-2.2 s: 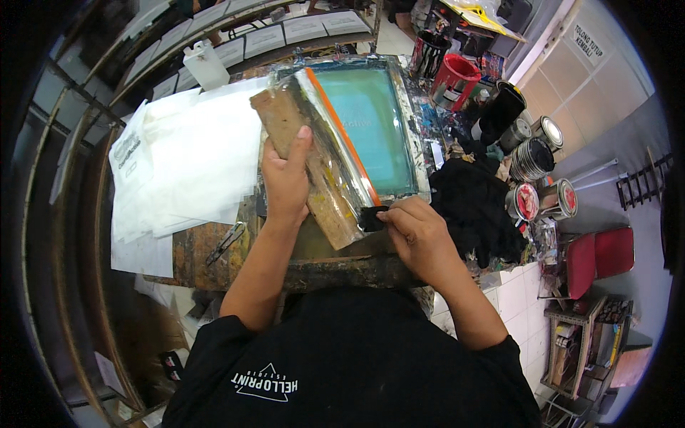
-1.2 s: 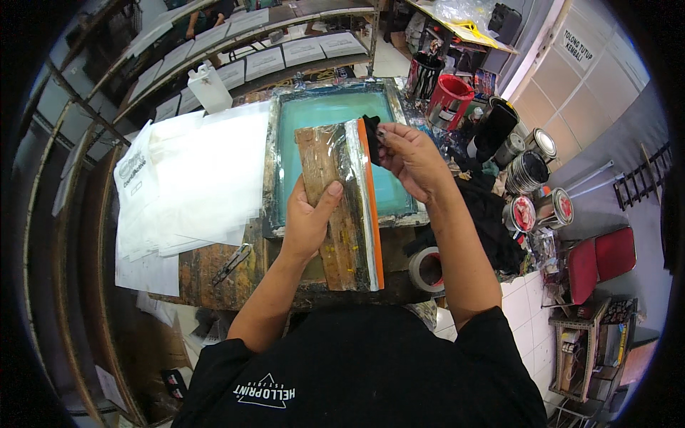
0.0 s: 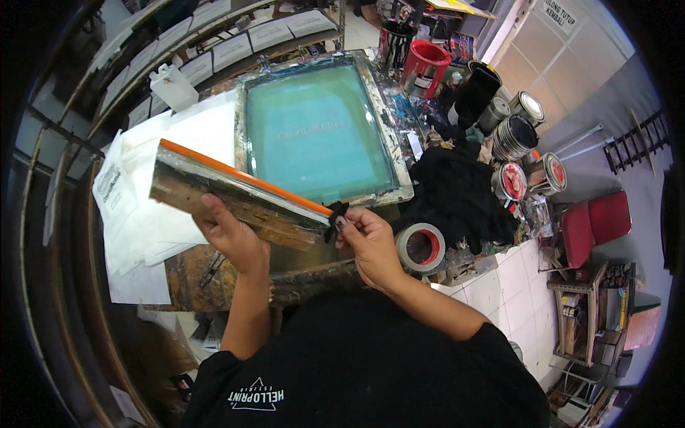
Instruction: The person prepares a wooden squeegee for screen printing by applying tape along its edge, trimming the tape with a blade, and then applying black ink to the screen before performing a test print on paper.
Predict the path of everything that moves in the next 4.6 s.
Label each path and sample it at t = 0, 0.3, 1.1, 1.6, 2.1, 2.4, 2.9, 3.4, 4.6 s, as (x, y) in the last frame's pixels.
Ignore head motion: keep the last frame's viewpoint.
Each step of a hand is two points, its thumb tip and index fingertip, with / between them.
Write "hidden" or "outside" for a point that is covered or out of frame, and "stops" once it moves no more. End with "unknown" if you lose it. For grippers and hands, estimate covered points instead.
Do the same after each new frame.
wooden squeegee with orange blade: (241, 198) (241, 216) (312, 202) (327, 204) (322, 204) (323, 197) stops
black ink can: (395, 45) (395, 45) (395, 45) (395, 45) (395, 45) (395, 45) (395, 45) (402, 45) (348, 46)
left hand: (203, 202)/(204, 191) (238, 226)/(193, 219) (286, 213)/(297, 198) (303, 261)/(288, 252) (298, 236)/(286, 210) (293, 229)/(273, 208) (283, 231)/(267, 210) (284, 238)/(271, 217) (267, 215)/(263, 216)
right hand: (339, 220)/(336, 217) (331, 220)/(332, 223) (342, 228)/(322, 200) (350, 213)/(331, 198) (336, 226)/(321, 202) (385, 131)/(391, 96) (405, 51)/(433, 16) (388, 42)/(406, 19) (363, 57)/(346, 36)

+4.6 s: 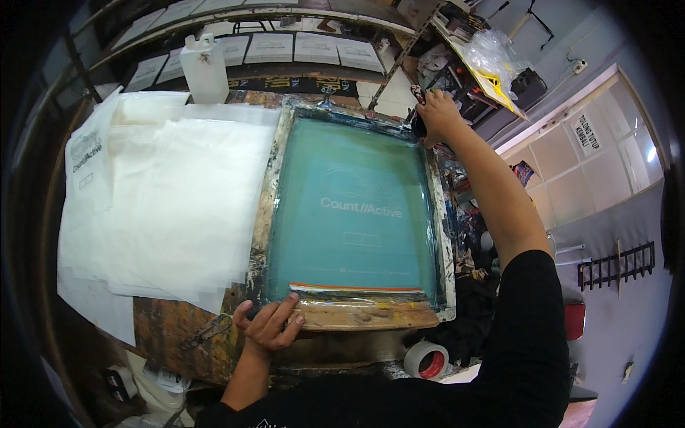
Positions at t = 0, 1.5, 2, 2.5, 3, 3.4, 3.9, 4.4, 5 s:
black ink can: (423, 125) (419, 108) (397, 93) (380, 93) (388, 101) (411, 104) (463, 126) (462, 151) (459, 149)
right hand: (433, 146)/(425, 113) (408, 129)/(390, 105) (374, 119)/(356, 97) (354, 117)/(336, 92) (373, 104)/(367, 58) (404, 102)/(412, 59) (462, 118)/(480, 98) (461, 141)/(481, 124) (468, 131)/(486, 121)

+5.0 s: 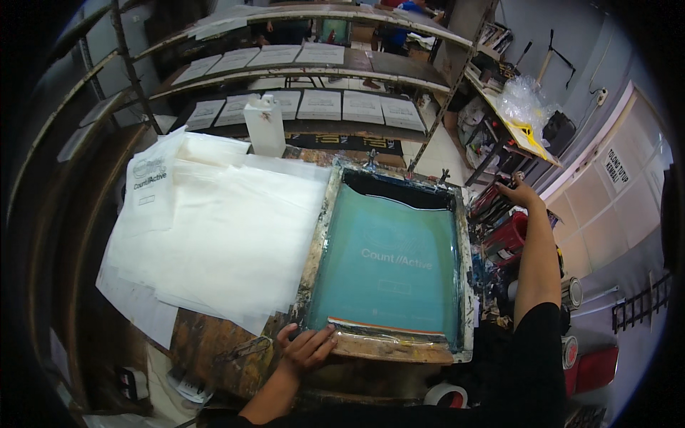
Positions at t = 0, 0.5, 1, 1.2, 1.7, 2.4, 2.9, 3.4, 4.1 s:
wooden squeegee with orange blade: (390, 340) (390, 340) (412, 261) (410, 266) (405, 277) (398, 292) (388, 324) (395, 318) (398, 183)
screen printing frame with teal mesh: (390, 262) (395, 280) (417, 245) (423, 205) (404, 222) (406, 261) (392, 268) stops
left hand: (332, 339)/(331, 342) (342, 340)/(331, 331) (381, 306)/(346, 241) (425, 385)/(420, 359) (439, 424)/(460, 400) (331, 312)/(302, 270) (321, 350)/(285, 306) (321, 355)/(284, 308) (324, 362)/(280, 315)
right hand: (498, 187)/(516, 175) (450, 325)/(453, 298) (429, 289)/(458, 280) (445, 242)/(472, 232) (461, 231)/(488, 230) (410, 316)/(442, 310) (408, 335)/(405, 317) (418, 332)/(414, 316) (414, 187)/(409, 170)

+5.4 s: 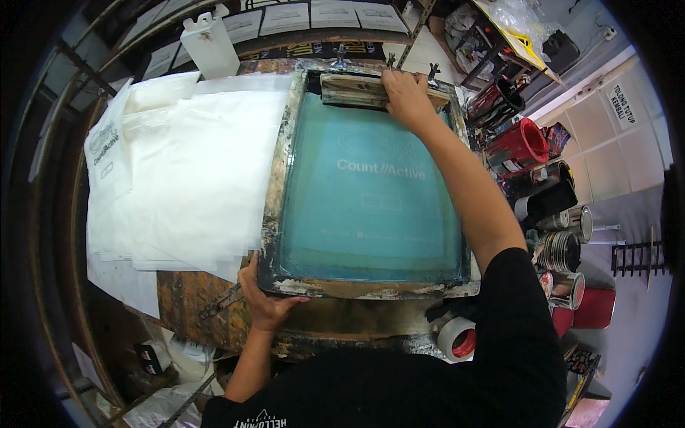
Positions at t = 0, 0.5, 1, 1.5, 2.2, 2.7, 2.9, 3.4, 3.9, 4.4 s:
wooden squeegee with orange blade: (377, 93) (378, 77) (383, 76) (386, 89) (376, 247) (384, 237) (378, 248) (385, 231) (370, 257) (369, 261)
left hand: (310, 301)/(254, 254) (310, 303)/(253, 255) (311, 301)/(253, 254) (310, 304)/(255, 256) (309, 284)/(257, 243) (310, 284)/(259, 239) (310, 285)/(260, 241) (307, 288)/(267, 247) (306, 288)/(267, 250) (305, 296)/(265, 253)
right hand: (391, 96)/(385, 80) (394, 84)/(387, 67) (394, 85)/(393, 62) (393, 96)/(394, 71) (394, 255)/(388, 244) (398, 248)/(395, 227) (397, 249)/(389, 239) (400, 244)/(398, 223) (385, 261)/(378, 252) (382, 267)/(378, 259)

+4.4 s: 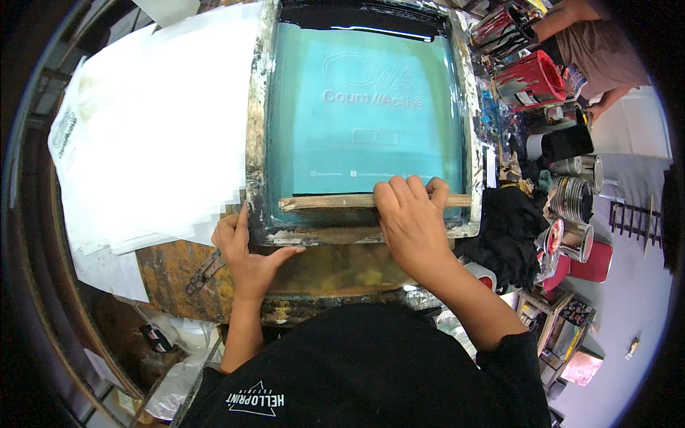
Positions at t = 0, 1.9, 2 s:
wooden squeegee with orange blade: (372, 202) (388, 219) (392, 226)
screen printing frame with teal mesh: (367, 116) (378, 119) (382, 128)
left hand: (299, 250)/(247, 205) (297, 243)/(238, 201) (296, 240)/(233, 202)
right hand: (389, 209)/(384, 200) (391, 227)/(398, 214) (380, 244)/(399, 225)

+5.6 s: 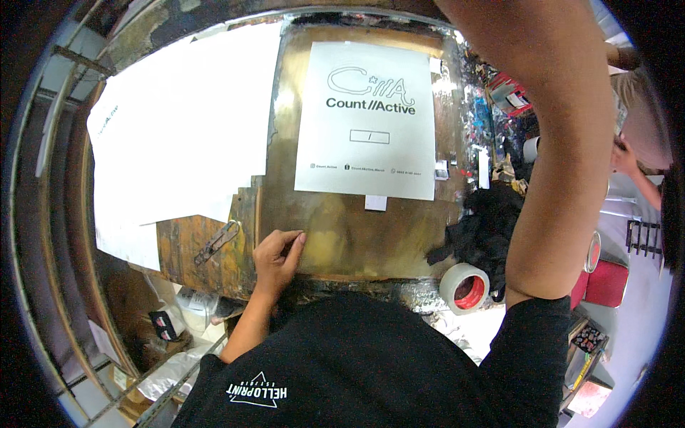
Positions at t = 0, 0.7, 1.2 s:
screen printing frame with teal mesh: (278, 11) outside outside
left hand: (300, 236)/(298, 234) (319, 48)/(314, 38) (314, 50)/(307, 43)

